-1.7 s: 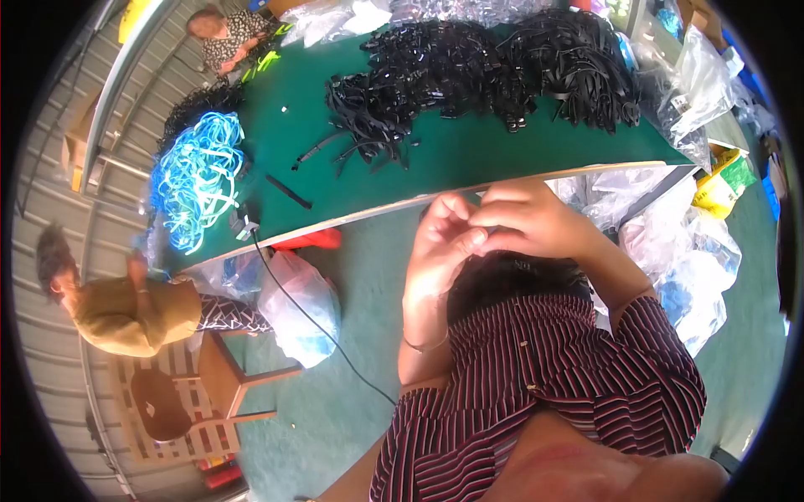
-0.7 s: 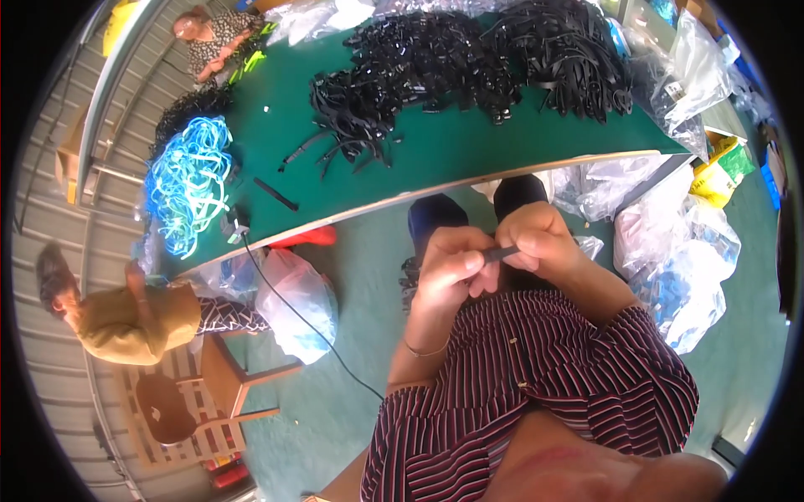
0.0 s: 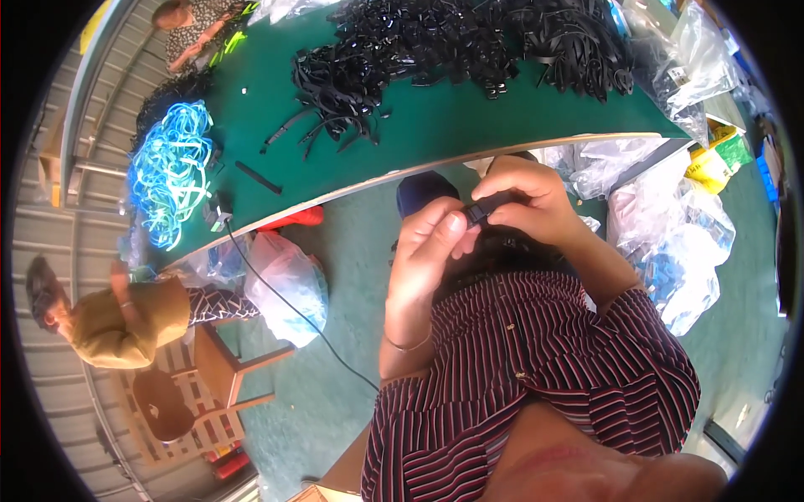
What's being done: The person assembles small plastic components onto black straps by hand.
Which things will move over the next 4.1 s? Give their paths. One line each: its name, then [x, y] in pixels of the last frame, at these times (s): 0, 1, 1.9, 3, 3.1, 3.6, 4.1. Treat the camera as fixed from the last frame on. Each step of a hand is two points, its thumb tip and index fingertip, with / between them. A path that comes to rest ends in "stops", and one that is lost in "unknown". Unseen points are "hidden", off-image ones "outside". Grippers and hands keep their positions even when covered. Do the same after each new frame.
black strap with buckle: [487, 206] [484, 249] hidden hidden hidden hidden hidden
left hand: [457, 212]/[473, 225] [434, 284]/[434, 265] [444, 98]/[443, 94] [478, 74]/[479, 68] stops
right hand: [487, 219]/[479, 195] [534, 248]/[528, 231] [579, 3]/outside [491, 56]/[490, 44] stops

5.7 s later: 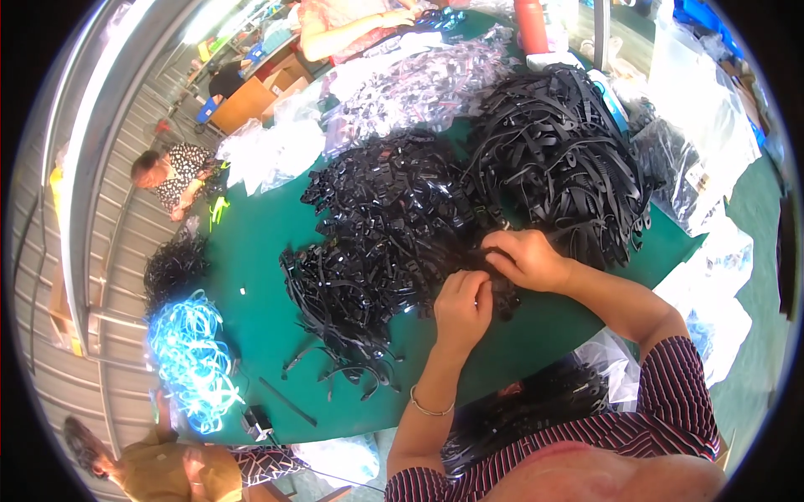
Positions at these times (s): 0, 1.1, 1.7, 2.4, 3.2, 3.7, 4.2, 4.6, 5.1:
black strap with end clip: [299, 355] [299, 355] [299, 355] [299, 355] [299, 355] [285, 366] [299, 355] [301, 407] [470, 394]
plain black strap: hidden hidden hidden hidden hidden hidden [528, 155] [496, 283] [499, 333]

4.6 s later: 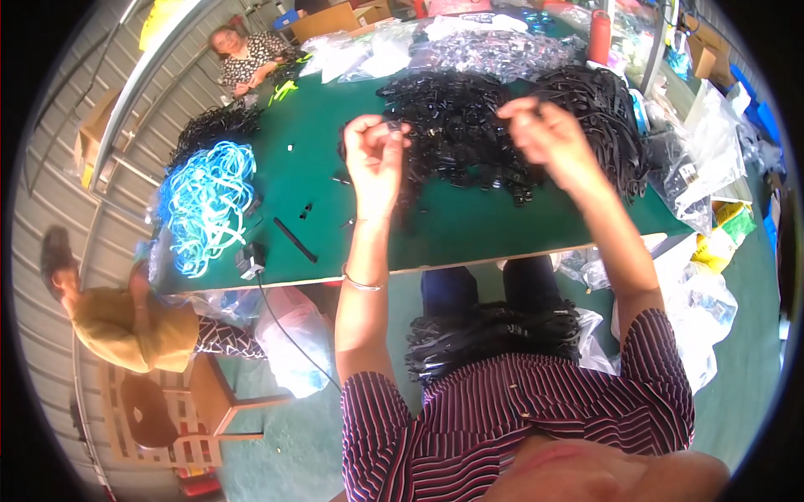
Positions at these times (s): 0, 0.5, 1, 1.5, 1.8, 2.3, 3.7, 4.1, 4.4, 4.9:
black strap with end clip: [392, 128] [514, 163] [600, 201] [552, 239] [511, 262] [486, 280] [488, 288] [483, 292] [494, 293] hidden
plain black strap: [538, 113] [530, 160] [613, 169] [564, 227] [529, 241] [507, 257] [509, 287] [499, 299] [509, 295] [510, 286]
small black plastic buckle: hidden hidden hidden [492, 205] [495, 254] [477, 276] [478, 294] [480, 292] [484, 298] hidden
left hand: [400, 133]/[383, 119] [486, 185]/[478, 165] [494, 186]/[486, 174] [483, 213]/[489, 207] [481, 252]/[496, 258] [459, 273]/[482, 277] [473, 286]/[480, 287] [474, 293]/[474, 297] [478, 300]/[477, 302] [498, 288]/[493, 285]
right hand: [522, 115]/[508, 114] [515, 164]/[506, 161] [603, 173]/[590, 169] [551, 231]/[545, 237] [515, 254]/[508, 259] [494, 274]/[489, 277] [491, 298]/[492, 284] [484, 302]/[484, 287] [493, 304]/[492, 289] [512, 288]/[508, 272]

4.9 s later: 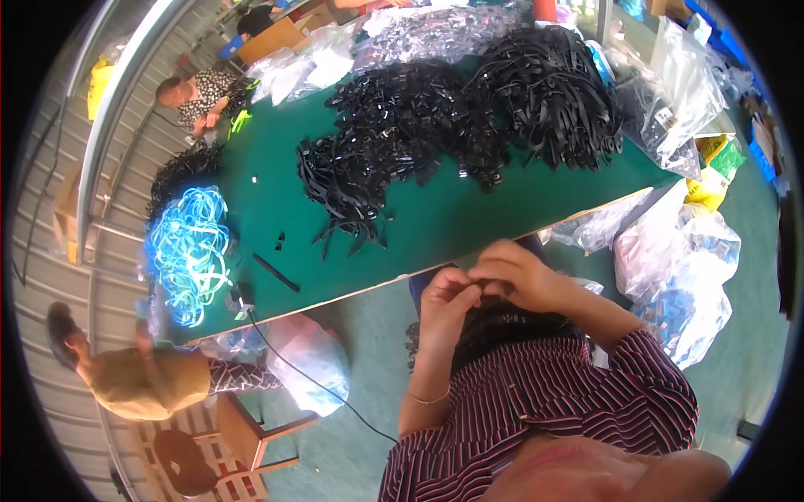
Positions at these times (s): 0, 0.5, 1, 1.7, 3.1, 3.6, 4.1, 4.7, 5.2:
black strap with end clip: hidden hidden hidden [480, 280] [459, 287] [467, 273] [443, 281] [456, 287] [464, 274]
plain black strap: [488, 283] [488, 273] [501, 284] [505, 277] [471, 283] [490, 277] [476, 287] [482, 279] [486, 273]
small black plastic buckle: hidden hidden hidden [470, 290] [445, 282] [427, 287] [423, 297] [431, 289] [449, 283]
left hand: [476, 287]/[470, 285] [478, 296]/[471, 288] [472, 317]/[480, 317] [460, 280]/[475, 283] [448, 290]/[450, 278] [405, 291]/[438, 297] [401, 298]/[431, 308] [411, 292]/[442, 299] [439, 285]/[453, 286]
right hand: [490, 285]/[481, 271] [479, 291]/[487, 289] [479, 310]/[490, 319] [482, 296]/[475, 274] [469, 278]/[459, 265] [469, 281]/[464, 273] [457, 283]/[454, 273] [470, 287]/[464, 279] [475, 284]/[468, 273]

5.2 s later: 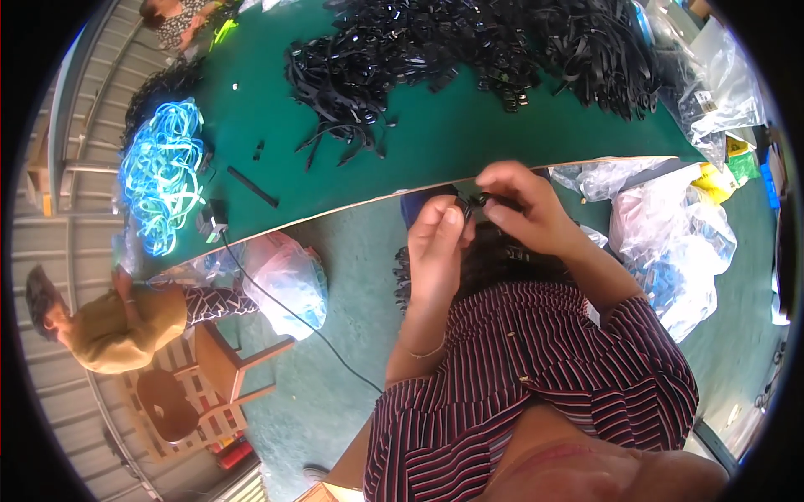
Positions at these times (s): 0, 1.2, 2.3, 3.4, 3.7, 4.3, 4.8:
black strap with end clip: [482, 200] [480, 229] hidden [498, 223] [489, 225] [474, 277] hidden
plain black strap: [507, 202] [502, 221] hidden [522, 214] [517, 213] [520, 257] hidden
small black plastic buckle: [465, 207] [473, 236] hidden [486, 230] [476, 233] hidden hidden
left hand: [453, 208]/[467, 212] [461, 234]/[467, 236] [472, 286]/[475, 280] [475, 229]/[488, 237] [463, 235]/[478, 236] [432, 316]/[435, 303] [405, 284]/[402, 279]
right hand: [492, 213]/[486, 199] [484, 236]/[480, 221] [492, 273]/[507, 287] [500, 234]/[496, 215] [497, 235]/[489, 215] [549, 253]/[543, 237] [594, 54]/[598, 41]

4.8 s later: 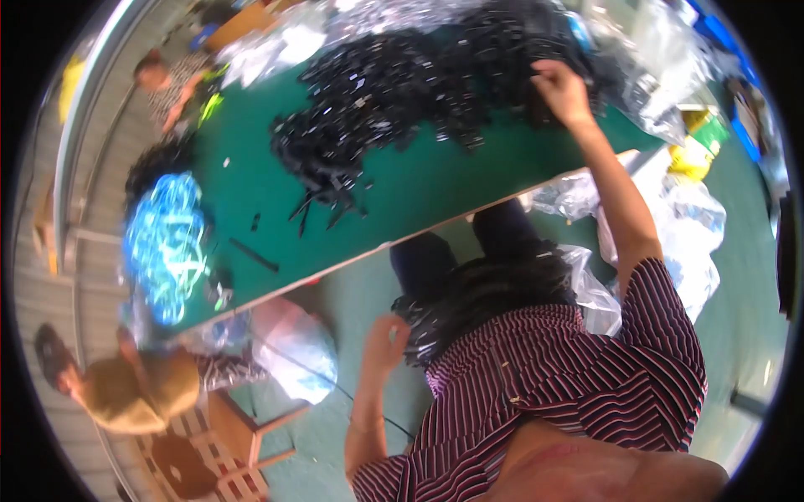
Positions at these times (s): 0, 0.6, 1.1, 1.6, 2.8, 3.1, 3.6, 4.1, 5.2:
plain black strap: [538, 73] [540, 117] [394, 207] [448, 216] [504, 186] [487, 206] [478, 226] [502, 239] [471, 252]
black strap with end clip: hidden [319, 201] [368, 217] [466, 242] [476, 194] [460, 224] [454, 251] [469, 241] [450, 263]
small black plastic buckle: hidden hidden hidden hidden [422, 157] [440, 227] [437, 252] [459, 243] [441, 268]
left hand: [401, 329]/[398, 325] [344, 203]/[333, 206] [412, 217]/[416, 213] [467, 261]/[479, 257] [413, 162]/[420, 155] [417, 223]/[437, 217] [412, 249]/[436, 244] [446, 243]/[443, 241] [429, 267]/[437, 275]
right hand: [533, 76]/[534, 63] [526, 112]/[513, 88] [418, 224]/[396, 199] [456, 193]/[434, 204] [484, 195]/[475, 196] [472, 219]/[465, 227] [461, 249]/[455, 255] [473, 242]/[475, 240] [452, 274]/[448, 258]

